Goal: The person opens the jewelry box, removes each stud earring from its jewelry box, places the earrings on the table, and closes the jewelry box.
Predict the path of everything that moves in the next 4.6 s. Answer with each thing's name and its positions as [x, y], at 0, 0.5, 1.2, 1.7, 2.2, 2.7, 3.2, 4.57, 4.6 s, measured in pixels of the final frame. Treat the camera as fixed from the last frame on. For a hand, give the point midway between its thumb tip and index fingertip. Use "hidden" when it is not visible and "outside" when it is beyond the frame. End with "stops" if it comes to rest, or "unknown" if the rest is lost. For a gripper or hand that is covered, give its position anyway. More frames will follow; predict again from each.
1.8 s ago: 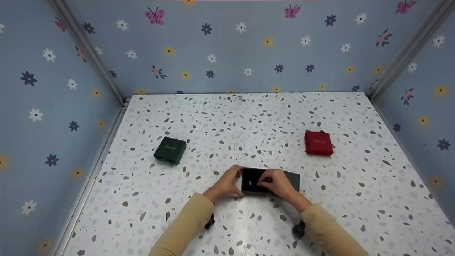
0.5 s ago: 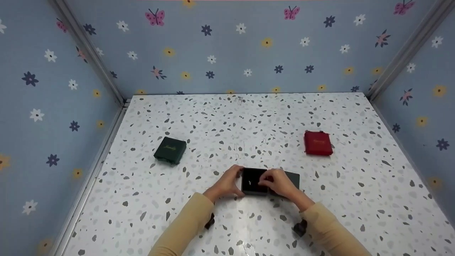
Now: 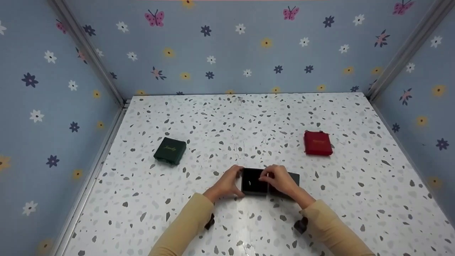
small stud earring: [259, 180] [257, 171] [256, 160] [255, 155] [253, 151] [253, 148] [254, 147] hidden hidden
right hand: [254, 175] [253, 167] [252, 156] [251, 150] [249, 147] [248, 144] stops

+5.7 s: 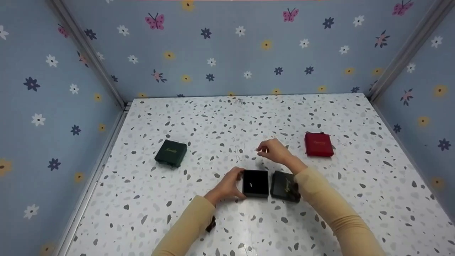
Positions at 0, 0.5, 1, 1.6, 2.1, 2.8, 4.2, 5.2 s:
right hand: [252, 149] [253, 156] [249, 165] [247, 175] [246, 179] [246, 180] [246, 180] [248, 173]

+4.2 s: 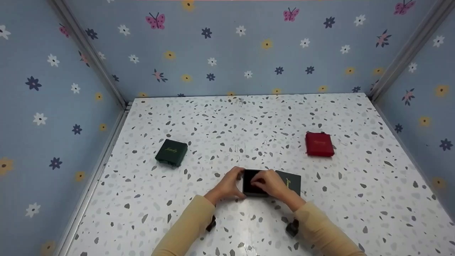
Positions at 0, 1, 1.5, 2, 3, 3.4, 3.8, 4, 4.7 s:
small stud earring: [252, 184] [253, 177] [254, 168] [253, 159] stops
right hand: [246, 179] [248, 173] [250, 163] [249, 155] [251, 150] stops

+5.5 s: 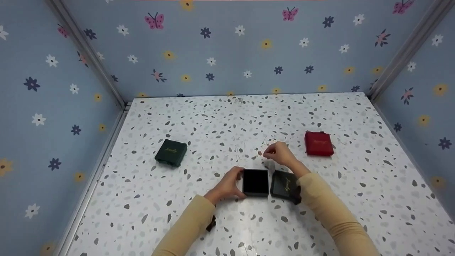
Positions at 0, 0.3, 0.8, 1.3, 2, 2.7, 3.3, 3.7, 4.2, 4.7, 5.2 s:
dark jewelry box lid with gold lettering: [285, 186] [285, 186] [285, 186] [285, 186] [285, 186] [285, 185] [285, 185] [284, 184] [279, 183] [270, 181] [261, 181]
right hand: [259, 152] [260, 155] [263, 161] [268, 167] [269, 178] [271, 182] [271, 181] [270, 182] [264, 182] [256, 180] [248, 179]

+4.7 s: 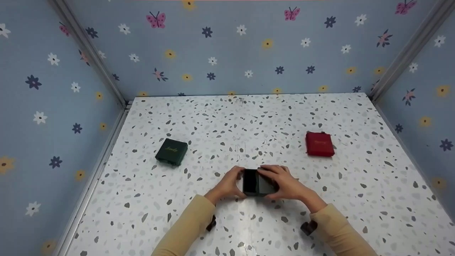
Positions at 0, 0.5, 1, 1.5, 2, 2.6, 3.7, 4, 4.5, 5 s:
dark jewelry box lid with gold lettering: [270, 181] [261, 181] [257, 181] [254, 181] [254, 181] stops
left hand: [241, 179] [241, 179] [241, 179] [241, 180] [242, 180] [242, 179] [243, 179] [243, 179] [248, 180] [252, 181]
right hand: [257, 180] [249, 179] [245, 178] [242, 178] [241, 178] [241, 178] [241, 182] [242, 181] [250, 173] [261, 158]

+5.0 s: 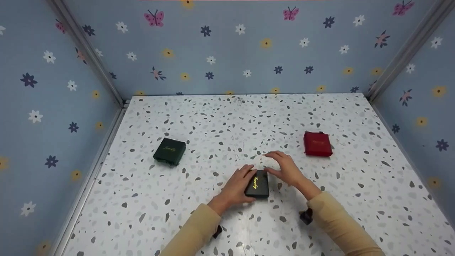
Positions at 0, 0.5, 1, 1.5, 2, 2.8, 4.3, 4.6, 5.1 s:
dark jewelry box base with black lining: [256, 187] [256, 187] [256, 187] [256, 187] [256, 187] [256, 187] [242, 181] [235, 180] [221, 178]
dark jewelry box lid with gold lettering: [255, 183] [255, 183] [255, 183] [255, 183] [255, 183] [255, 183] [240, 177] [233, 176] [219, 174]
red jewelry box: [318, 144] [318, 144] [318, 144] [318, 144] [317, 144] [317, 144] [317, 144] [313, 143] [304, 143]
left hand: [251, 181] [250, 180] [250, 180] [250, 181] [250, 181] [250, 181] [234, 174] [227, 174] [214, 173]
right hand: [260, 158] [275, 144] [286, 136] [295, 132] [305, 132] [307, 134] [308, 137] [305, 137] [296, 138]

